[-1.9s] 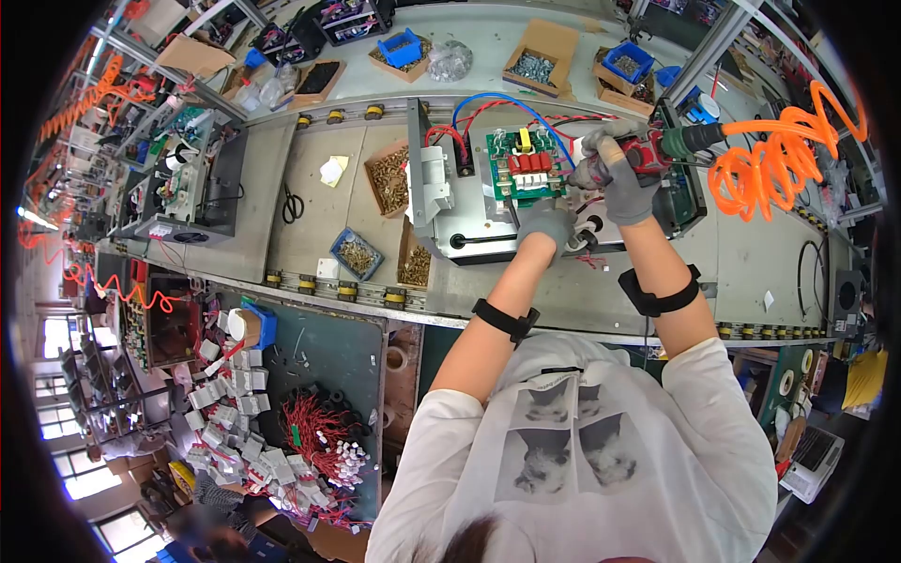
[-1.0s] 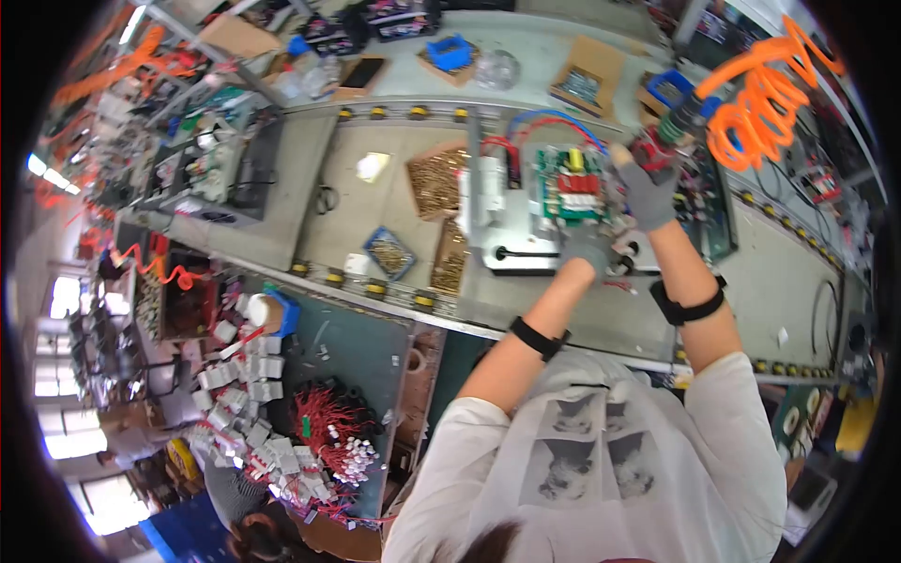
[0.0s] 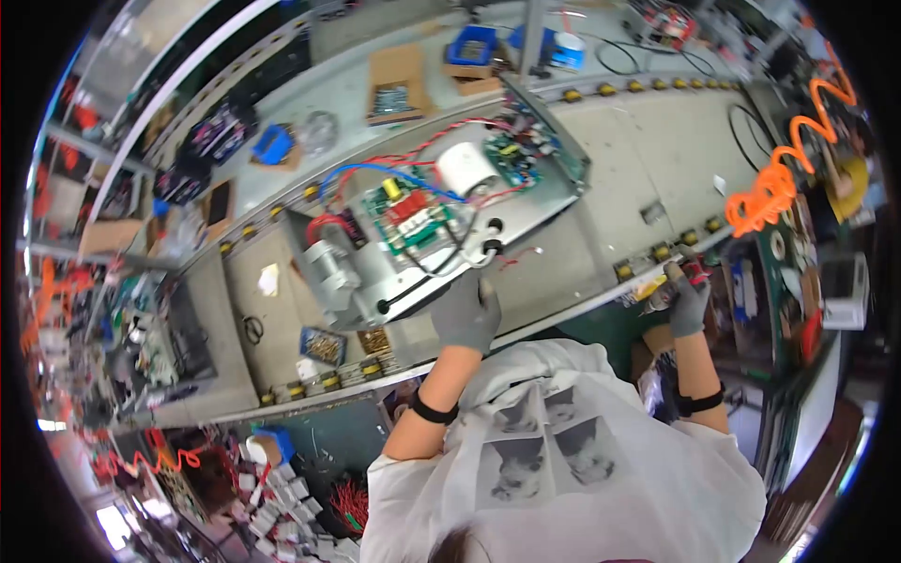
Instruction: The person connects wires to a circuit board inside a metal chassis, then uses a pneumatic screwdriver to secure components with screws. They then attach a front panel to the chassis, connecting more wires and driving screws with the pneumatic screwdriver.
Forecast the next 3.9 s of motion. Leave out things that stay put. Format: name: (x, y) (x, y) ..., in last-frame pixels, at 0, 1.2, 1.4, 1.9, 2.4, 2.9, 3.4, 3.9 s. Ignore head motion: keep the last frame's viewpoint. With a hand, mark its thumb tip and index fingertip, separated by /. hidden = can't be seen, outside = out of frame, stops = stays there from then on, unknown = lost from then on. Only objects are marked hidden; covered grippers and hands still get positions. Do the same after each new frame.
left hand: (489, 282)/(481, 276) (514, 333)/(511, 320) (544, 342)/(541, 311) (409, 269)/(395, 260) (411, 253)/(394, 221) (487, 266)/(490, 244) (485, 272)/(489, 251) (487, 265)/(481, 244)
right hand: (670, 271)/(679, 253) (587, 311)/(594, 299) (544, 324)/(520, 286) (440, 229)/(410, 199) (415, 194)/(408, 182) (500, 129)/(493, 127) (496, 131)/(493, 130) (502, 134)/(505, 130)

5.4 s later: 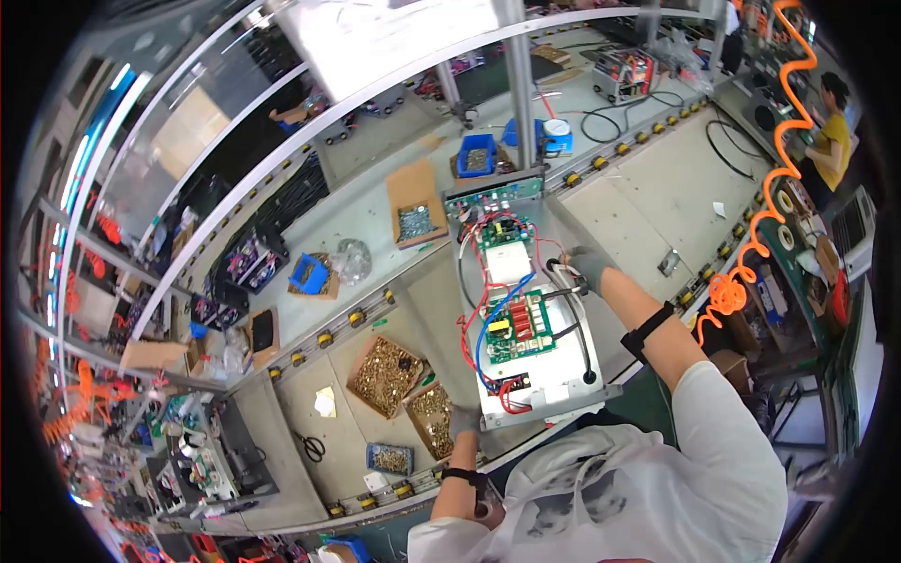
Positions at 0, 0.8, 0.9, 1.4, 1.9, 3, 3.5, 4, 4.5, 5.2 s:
metal chassis with wired circuit boards: (524, 298) (696, 156) stops
metal chassis with circuit boards and loose wires: (204, 457) (204, 457) (204, 457) (204, 457) (204, 457) (255, 433) (383, 355) (455, 317) (516, 287) (533, 290)
gray conveyor pallet board: (270, 457) (270, 457) (270, 457) (270, 457) (258, 461) (306, 432) (431, 393) (489, 360) (496, 368) (496, 368)
left hand: (479, 403)/(458, 405) (601, 343)/(577, 325) (569, 351)/(540, 331) (360, 481)/(336, 491) (314, 483)/(301, 486) (420, 440)/(406, 445) (528, 429)/(519, 415) (466, 452)/(469, 454) (478, 325)/(473, 314) (548, 308)/(538, 288)
right hand: (558, 254)/(559, 259) (628, 382)/(628, 378) (613, 379)/(614, 372) (547, 418)/(542, 414) (537, 410)/(540, 402) (423, 425)/(412, 422) (549, 373)/(528, 357) (543, 363)/(540, 355) (609, 354)/(619, 350) (586, 283)/(591, 290)

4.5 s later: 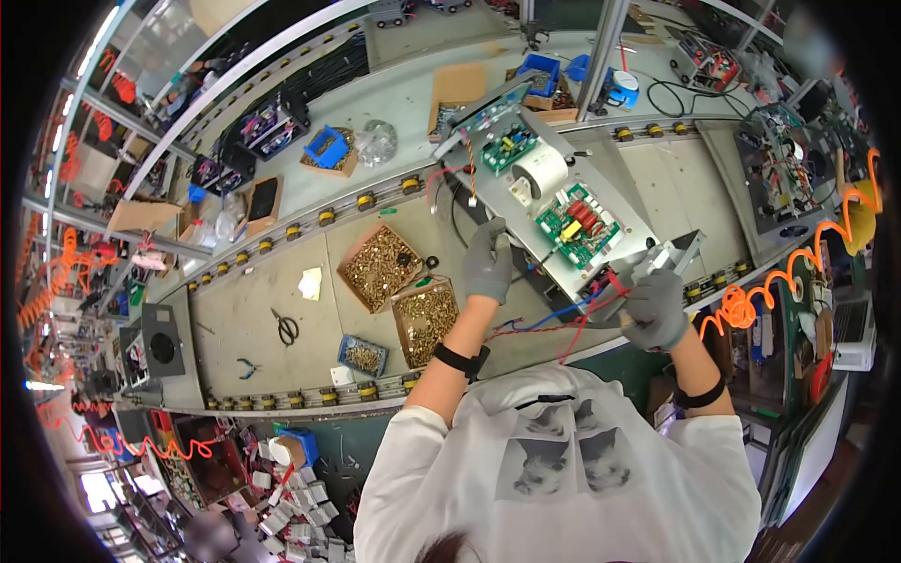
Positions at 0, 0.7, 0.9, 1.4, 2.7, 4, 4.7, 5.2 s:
left hand: (503, 238)/(500, 225) (579, 245)/(574, 222) (559, 267)/(548, 245) (574, 256)/(574, 238) (579, 259)/(579, 245) (614, 266)/(601, 264) (610, 273)/(604, 270) (578, 263)/(575, 255)
right hand: (629, 314)/(640, 313) (624, 235)/(624, 244) (627, 287)/(625, 270) (622, 265)/(623, 254) (614, 276)/(619, 264) (630, 258)/(617, 272) (625, 266)/(611, 266) (587, 245)/(582, 236)

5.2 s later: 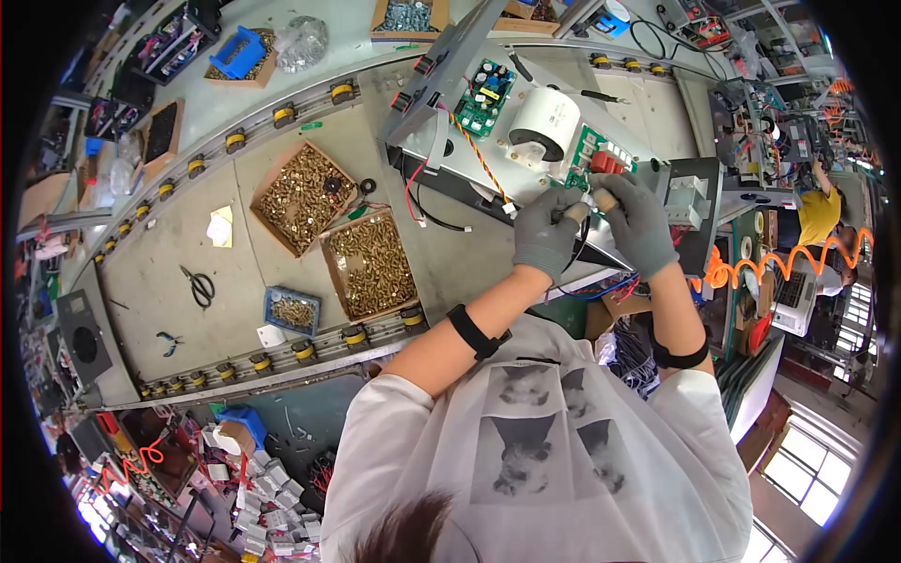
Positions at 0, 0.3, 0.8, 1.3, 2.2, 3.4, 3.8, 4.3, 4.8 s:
left hand: (581, 208)/(576, 197) (573, 213)/(560, 201) (583, 208)/(571, 201) (578, 210)/(568, 199) (487, 229)/(466, 207) (445, 211)/(442, 185) (454, 154)/(435, 116) (435, 147)/(422, 132) (422, 156)/(405, 153)
right hand: (606, 193)/(598, 179) (597, 191)/(599, 185) (590, 194)/(598, 192) (581, 194)/(596, 195) (572, 220)/(574, 194) (514, 204)/(514, 173) (550, 156)/(548, 136) (465, 117)/(469, 105) (451, 132)/(454, 105)

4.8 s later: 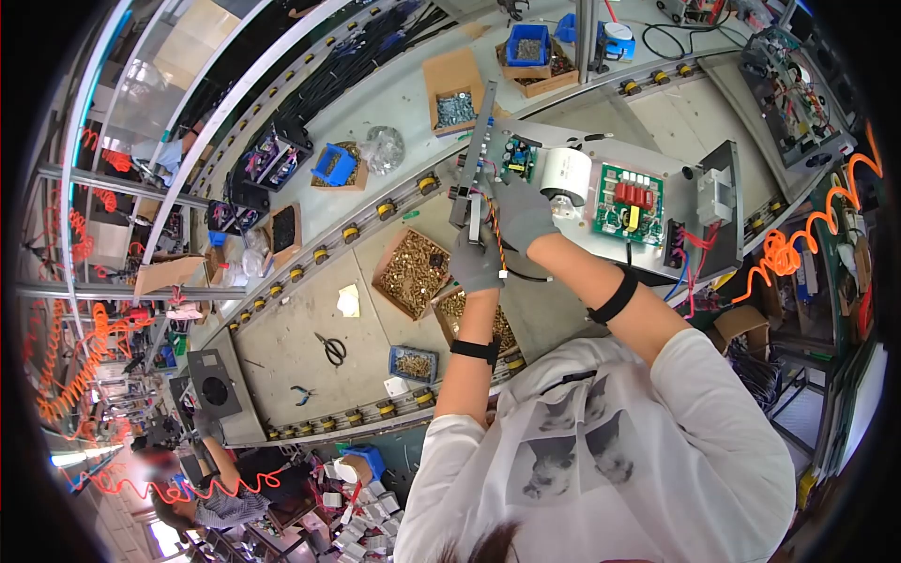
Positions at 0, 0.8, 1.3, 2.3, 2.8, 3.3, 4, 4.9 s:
left hand: (484, 227)/(473, 227) (484, 224)/(472, 218) (498, 209)/(481, 210) (482, 200)/(438, 199) (485, 204)/(443, 193) (485, 204)/(449, 197) stops
right hand: (496, 205)/(494, 183) (489, 186)/(496, 180) (502, 147)/(500, 135) (505, 148)/(500, 145) (503, 146)/(500, 144) (500, 146)/(498, 143) (494, 149)/(500, 144) (494, 155)/(499, 148)

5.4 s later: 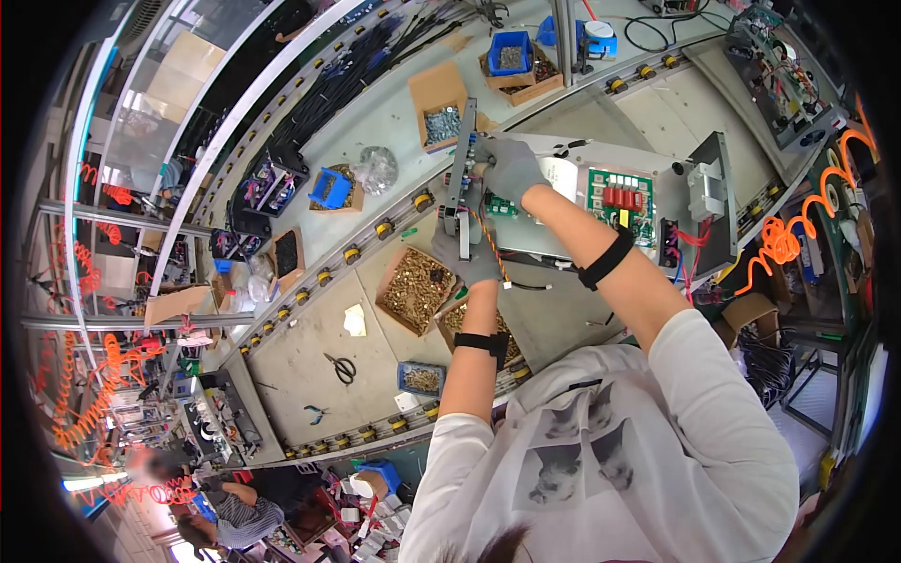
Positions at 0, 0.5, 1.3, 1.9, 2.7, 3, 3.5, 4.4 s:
left hand: (480, 221)/(442, 218) (480, 221)/(442, 218) (459, 261)/(449, 248) (461, 278)/(456, 272) (523, 293)/(515, 274) (512, 296)/(507, 276) (478, 268)/(480, 265) (502, 238)/(503, 227)
right hand: (478, 175)/(480, 162) (480, 174)/(481, 162) (503, 250)/(508, 246) (525, 213)/(509, 221) (529, 296)/(528, 288) (518, 293)/(520, 284) (486, 258)/(487, 246) (495, 230)/(499, 219)

